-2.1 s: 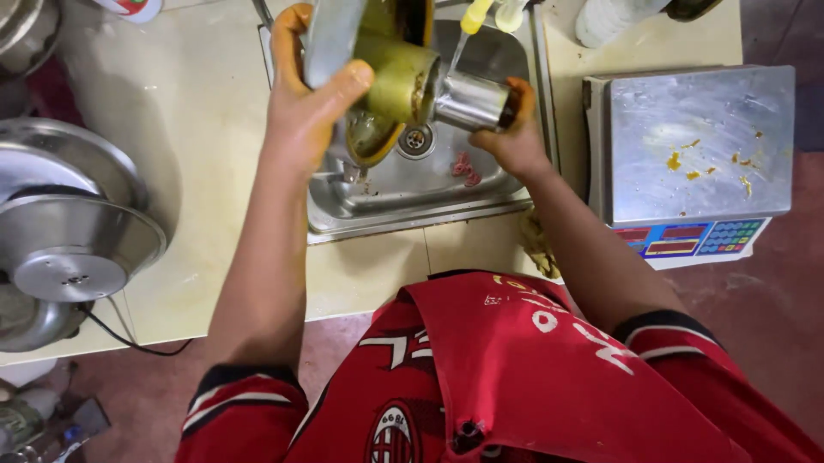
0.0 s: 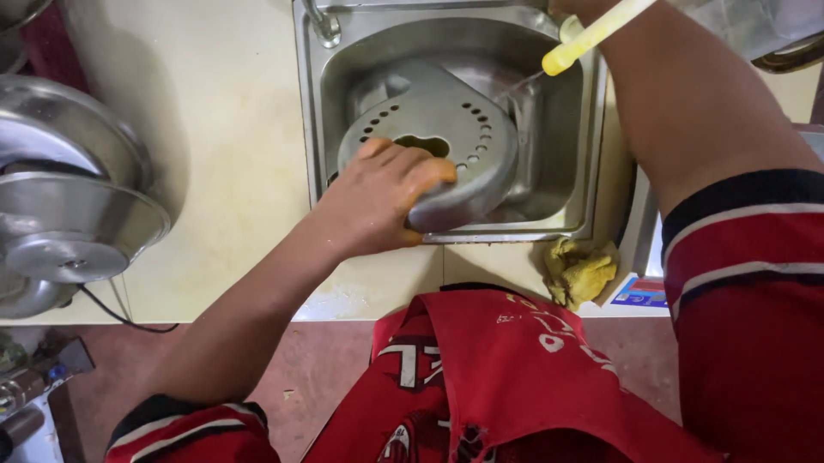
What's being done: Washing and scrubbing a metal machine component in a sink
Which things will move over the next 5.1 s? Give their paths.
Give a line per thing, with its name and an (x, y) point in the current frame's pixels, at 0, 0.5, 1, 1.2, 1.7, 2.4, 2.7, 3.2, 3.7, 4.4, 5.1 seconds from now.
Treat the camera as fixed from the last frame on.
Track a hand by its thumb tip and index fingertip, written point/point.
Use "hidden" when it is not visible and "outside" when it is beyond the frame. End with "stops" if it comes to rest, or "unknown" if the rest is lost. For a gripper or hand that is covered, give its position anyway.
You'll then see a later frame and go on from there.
perforated metal machine cover with spout: (431, 144) (451, 158) (420, 165) (418, 162) (414, 171) (408, 185) (409, 189) (413, 181) (405, 173) (409, 170) (426, 166)
small pink scrubbing scrap: (496, 183) (496, 183) (496, 183) (494, 177) (512, 175) (550, 170) (547, 174) (468, 183) (395, 191) (368, 185) (386, 181)
translucent soap bottle with yellow collar: (734, 21) (734, 21) (734, 21) (734, 21) (734, 21) (734, 21) (734, 21) (734, 21) (734, 21) (734, 21) (719, 48)
left hand: (424, 232)/(454, 171) (428, 209)/(454, 202) (371, 211)/(416, 186) (350, 212)/(413, 186) (377, 252)/(401, 200) (354, 248)/(338, 201) (345, 235)/(332, 191) (371, 198)/(354, 166) (379, 215)/(357, 175) (348, 194)/(355, 185) (385, 213)/(372, 180)

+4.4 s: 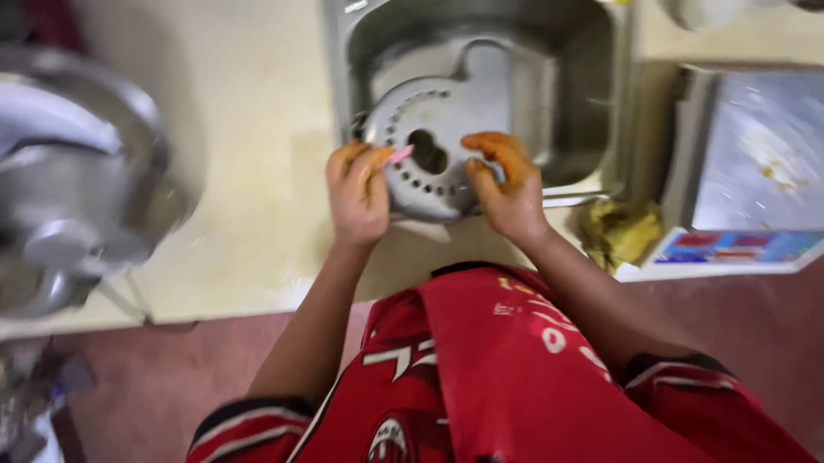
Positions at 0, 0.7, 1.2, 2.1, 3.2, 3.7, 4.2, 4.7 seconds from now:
perforated metal machine cover with spout: (442, 135) (459, 131) (435, 147) (431, 155) (433, 152) (440, 144) (449, 142) (454, 144)
small pink scrubbing scrap: (399, 154) (418, 149) (395, 159) (398, 161) (391, 157) (396, 138) (382, 139) hidden
translucent soap bottle with yellow collar: (708, 10) outside (623, 173) (515, 153) (529, 130) (582, 143) (651, 69) outside
left hand: (379, 165)/(386, 154) (418, 183)/(402, 149) (414, 194)/(384, 176) (372, 170)/(378, 167) (393, 175)/(383, 149) (374, 147)/(382, 125) (368, 148)/(374, 130) (430, 152)/(435, 129)
right hand: (471, 162)/(467, 144) outside (611, 186)/(620, 164) (512, 175)/(522, 129) (526, 157)/(535, 109) (572, 172)/(591, 118) unknown

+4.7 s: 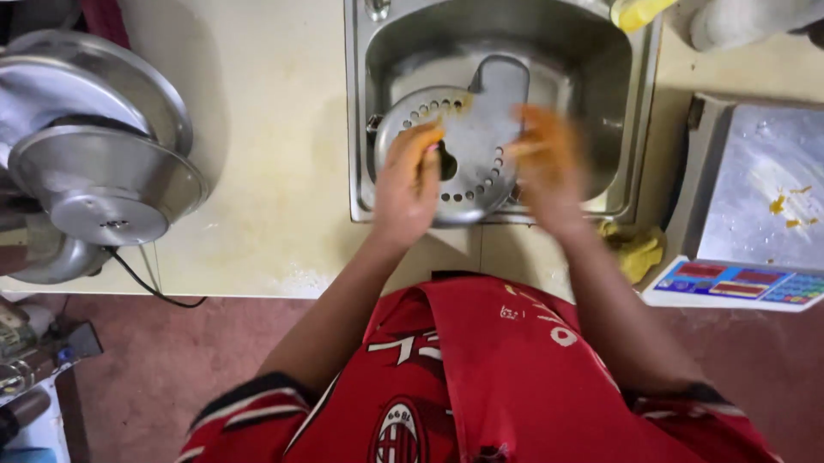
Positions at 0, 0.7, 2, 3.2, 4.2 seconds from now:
perforated metal machine cover with spout: (457, 147) (444, 144) (439, 143) (452, 143) (448, 153)
left hand: (433, 152)/(440, 131) (406, 180)/(370, 134) (390, 173)/(370, 134) stops
right hand: (582, 102)/(604, 69) (450, 105)/(470, 73) (440, 143)/(472, 95) (480, 183)/(471, 167) (459, 221)/(449, 183)

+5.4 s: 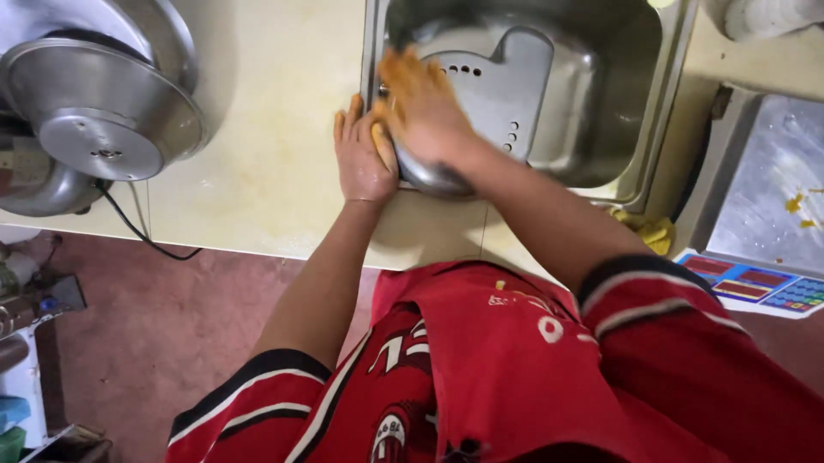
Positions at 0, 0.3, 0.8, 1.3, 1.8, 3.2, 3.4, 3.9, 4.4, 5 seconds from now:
small pink scrubbing scrap: hidden hidden hidden hidden hidden (482, 163) (454, 135) hidden hidden (428, 122)
right hand: (379, 110)/(385, 70) (388, 131)/(382, 103) (431, 72)/(444, 39) (432, 85)/(449, 46) (418, 116)/(425, 75) (485, 167)/(476, 151) (455, 140)/(456, 128) (478, 176)/(472, 161) (449, 164)/(457, 152) (446, 59)/(420, 119)

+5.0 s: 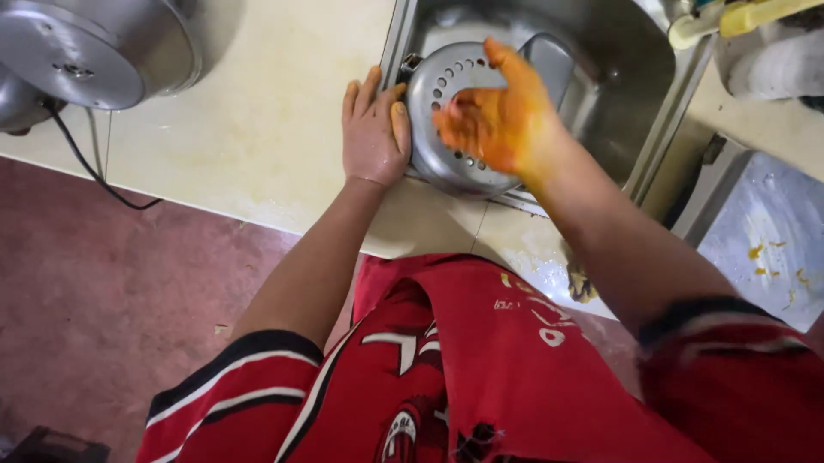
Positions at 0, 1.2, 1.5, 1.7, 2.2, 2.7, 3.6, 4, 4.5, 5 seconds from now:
small pink scrubbing scrap: (451, 111) (486, 102) (494, 101) (494, 104) (493, 112) hidden hidden (483, 87) (466, 108) (464, 101)
left hand: (399, 108)/(404, 89) (409, 120)/(411, 109) (418, 122)/(414, 111) (415, 121)/(412, 110) (421, 124)/(416, 113) (419, 122)/(414, 113) (420, 123)/(416, 113) (414, 120)/(411, 112) (410, 117)/(407, 110) (408, 115)/(407, 109)
right hand: (486, 49)/(441, 106) (489, 149)/(494, 161) (483, 131)/(492, 107) (476, 115)/(490, 52) (488, 108)/(496, 95) (483, 118)/(496, 57) (479, 115)/(486, 48) (470, 106)/(481, 59) (474, 102)/(460, 106) (471, 83)/(468, 100)

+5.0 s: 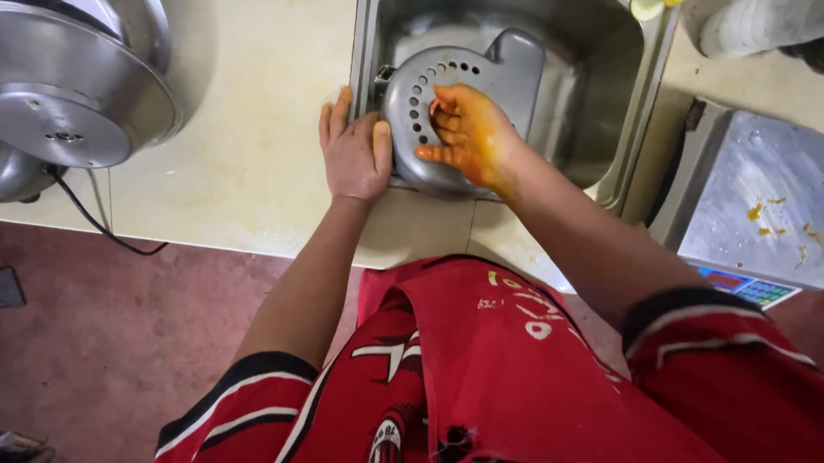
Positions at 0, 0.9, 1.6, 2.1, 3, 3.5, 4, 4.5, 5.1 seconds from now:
perforated metal machine cover with spout: (458, 111) (466, 125) (483, 120) (489, 119) (494, 121) (501, 114) (500, 107) (488, 118) (493, 127)
small pink scrubbing scrap: (434, 108) hidden hidden hidden hidden hidden hidden (524, 74) (475, 61)
left hand: (382, 129)/(383, 123) (400, 138)/(388, 116) (415, 140)/(396, 119) (421, 148)/(391, 99) (424, 152)/(395, 97) (444, 133)/(449, 86) (423, 125)/(426, 77) (431, 121)/(434, 79) (455, 207)/(470, 124)
right hand: (438, 90)/(438, 107) (493, 160)/(468, 152) (489, 181)/(493, 173) (468, 178)/(495, 172) (510, 139)/(519, 118) (444, 95)/(463, 78) (416, 140)/(436, 95) (493, 132)/(521, 94) (486, 77)/(482, 70)

